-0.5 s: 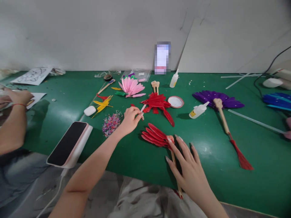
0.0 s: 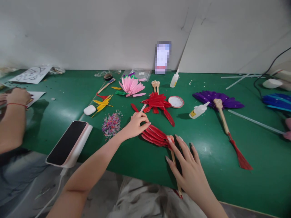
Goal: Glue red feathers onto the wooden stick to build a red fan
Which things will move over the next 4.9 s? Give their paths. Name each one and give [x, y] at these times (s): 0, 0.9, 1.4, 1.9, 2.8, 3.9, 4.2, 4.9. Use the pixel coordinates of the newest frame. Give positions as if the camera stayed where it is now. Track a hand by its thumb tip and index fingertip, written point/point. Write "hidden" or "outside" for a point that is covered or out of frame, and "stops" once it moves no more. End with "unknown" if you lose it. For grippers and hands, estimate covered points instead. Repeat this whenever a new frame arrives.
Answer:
red feather: [169, 117] [169, 117] [169, 117] [170, 115] [167, 126] [173, 121] [173, 122] [176, 125]
left hand: [150, 124]/[148, 127] [142, 115]/[140, 121] [133, 107]/[130, 111] [131, 108]/[136, 104] [163, 106]/[157, 114] [165, 113]/[162, 103] [165, 112]/[162, 110] [165, 112]/[163, 112]

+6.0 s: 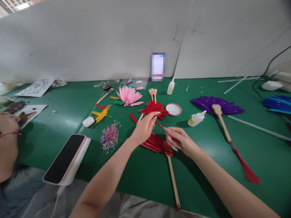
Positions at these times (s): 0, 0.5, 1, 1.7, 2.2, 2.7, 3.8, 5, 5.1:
red feather: [173, 138] [169, 135] [167, 135] [174, 144] [175, 141] [175, 143] [173, 142] [168, 134] [168, 134]
left hand: [156, 120]/[160, 116] [161, 123]/[159, 121] [155, 119]/[155, 126] [161, 126]/[159, 124] [161, 126]/[159, 125] [157, 122]/[157, 129] [157, 122]/[159, 127] [159, 121]/[162, 126] [159, 121]/[161, 126]
right hand: [166, 129]/[171, 140] [163, 133]/[170, 143] [162, 134]/[170, 144] [165, 129]/[159, 134] [167, 127]/[161, 136] [165, 128]/[164, 140] [164, 128]/[166, 139] [165, 131]/[164, 138] [165, 131]/[164, 139]

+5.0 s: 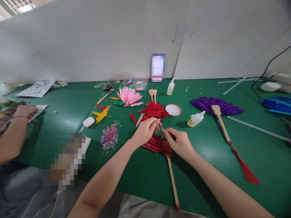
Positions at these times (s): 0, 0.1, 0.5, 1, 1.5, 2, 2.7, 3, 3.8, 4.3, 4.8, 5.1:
red feather: [167, 134] [167, 134] [173, 143] [174, 140] [174, 138] [174, 138] [175, 144] [175, 144] [165, 111] [171, 122] [156, 126] [157, 129]
left hand: [159, 122]/[161, 126] [159, 121]/[160, 126] [163, 125]/[160, 128] [141, 115]/[137, 124] [123, 127]/[114, 131] [158, 124]/[158, 118] [163, 130]/[159, 129] [160, 129]/[159, 130] [147, 113]/[148, 119] [165, 129]/[162, 136] [155, 119]/[154, 121] [159, 123]/[155, 129]
right hand: [164, 131]/[164, 139] [164, 131]/[164, 139] [164, 129]/[164, 139] [166, 127]/[165, 137] [167, 126]/[169, 138] [167, 126]/[169, 138] [165, 128]/[168, 140] [165, 128]/[168, 140] [174, 122]/[164, 125] [168, 126]/[170, 137] [175, 119]/[174, 132] [165, 128]/[173, 140]

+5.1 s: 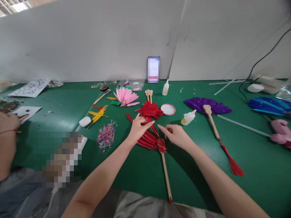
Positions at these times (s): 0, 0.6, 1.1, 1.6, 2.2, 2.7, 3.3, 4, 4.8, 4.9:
red feather: [152, 127] [152, 132] [152, 133] [152, 134] [151, 134] [151, 134] [151, 134] [151, 134] hidden hidden
red feather: [143, 123] [143, 123] [143, 123] [143, 123] [143, 123] [143, 123] [139, 127] [138, 123] [154, 128] [156, 130]
left hand: [154, 122]/[150, 127] [155, 130]/[150, 130] [156, 133]/[150, 131] [153, 127]/[148, 129] [148, 121]/[147, 125] [142, 119]/[139, 117] [140, 122]/[139, 116] [138, 123]/[138, 115] [156, 133]/[154, 135] [158, 135]/[155, 137]
right hand: [159, 127]/[167, 138] [158, 130]/[166, 142] [155, 141]/[166, 142] [154, 141]/[165, 142] [154, 142]/[166, 142] [155, 144]/[167, 142] [155, 143]/[166, 141] [155, 142]/[167, 142] [160, 129]/[158, 123] [162, 126]/[159, 126]

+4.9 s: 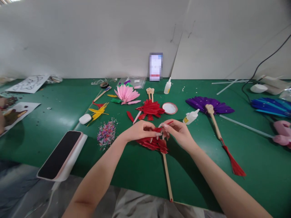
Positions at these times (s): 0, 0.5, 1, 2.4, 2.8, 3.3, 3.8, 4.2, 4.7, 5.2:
red feather: [159, 129] [163, 130] [160, 138] [158, 135] [161, 131] [161, 130] [162, 133] stops
left hand: [160, 133]/[157, 136] [88, 134]/[89, 146] [92, 146]/[90, 157] [153, 138]/[149, 132] [170, 126]/[170, 132] [151, 125]/[151, 129] [88, 146]/[86, 156] [91, 146]/[88, 156] stops
right hand: [164, 125]/[161, 125] [168, 121]/[166, 126] [165, 124]/[165, 130] [167, 124]/[164, 127] [173, 118]/[173, 121] [172, 118]/[171, 123] [170, 119]/[169, 125] [169, 119]/[168, 126] stops

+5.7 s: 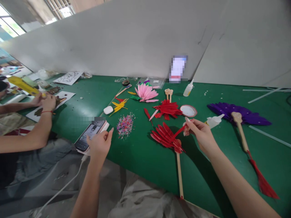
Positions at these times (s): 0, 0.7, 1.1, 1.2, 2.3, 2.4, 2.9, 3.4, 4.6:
red feather: [179, 131] [179, 132] [178, 133] [178, 133] [176, 133] [175, 134] [182, 123] [182, 125] [181, 126]
left hand: [113, 131]/[109, 140] [109, 130]/[106, 139] [111, 129]/[104, 140] [112, 129]/[105, 140] [134, 123]/[131, 132] [137, 126]/[136, 133] [185, 127]/[183, 131] [184, 129]/[182, 134] [182, 123]/[180, 132]
right hand: [187, 120]/[185, 127] [186, 120]/[185, 127] [186, 121]/[185, 127] [186, 121]/[185, 127] [186, 121]/[184, 127] [185, 122]/[182, 127] [191, 118]/[187, 120] stops

